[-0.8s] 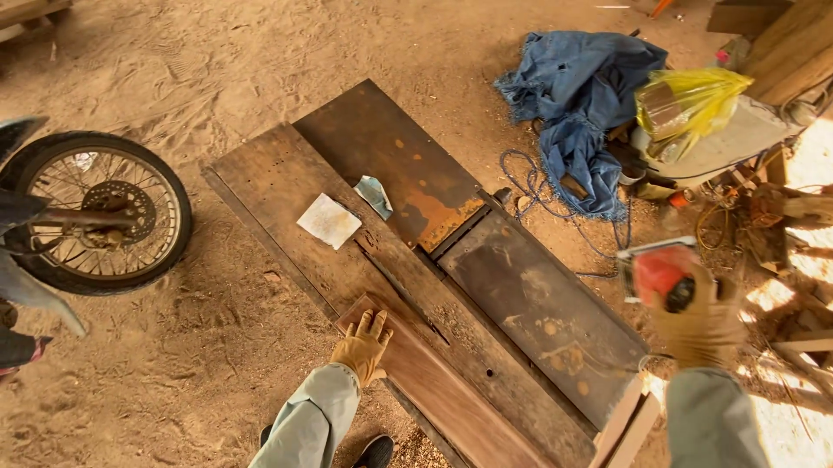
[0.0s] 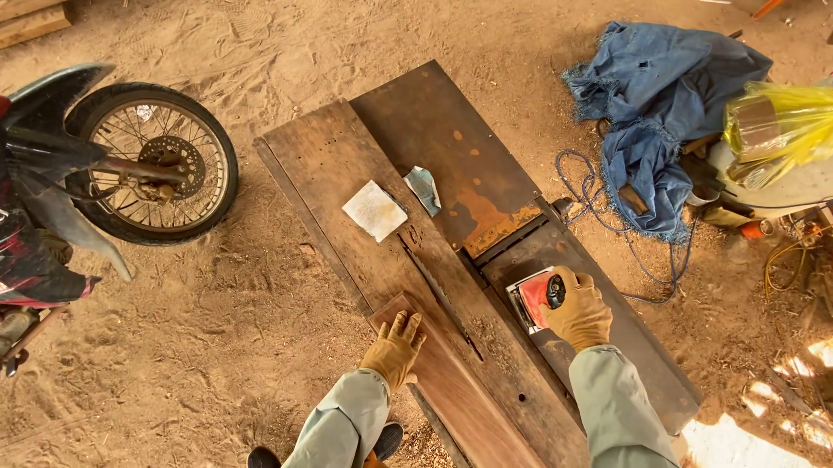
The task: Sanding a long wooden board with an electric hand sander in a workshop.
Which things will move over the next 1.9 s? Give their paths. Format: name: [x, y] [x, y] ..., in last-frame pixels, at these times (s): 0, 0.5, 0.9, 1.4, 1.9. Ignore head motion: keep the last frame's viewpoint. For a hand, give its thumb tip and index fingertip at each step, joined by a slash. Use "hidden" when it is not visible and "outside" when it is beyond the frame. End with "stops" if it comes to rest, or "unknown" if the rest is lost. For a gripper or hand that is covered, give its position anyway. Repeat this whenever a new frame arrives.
red and black electric hand sander: [539, 298] [531, 296] [525, 295] stops
right hand: [542, 306]/[556, 271] [533, 303]/[547, 269] [529, 303]/[540, 267] [526, 305]/[537, 270] [524, 306]/[535, 272]

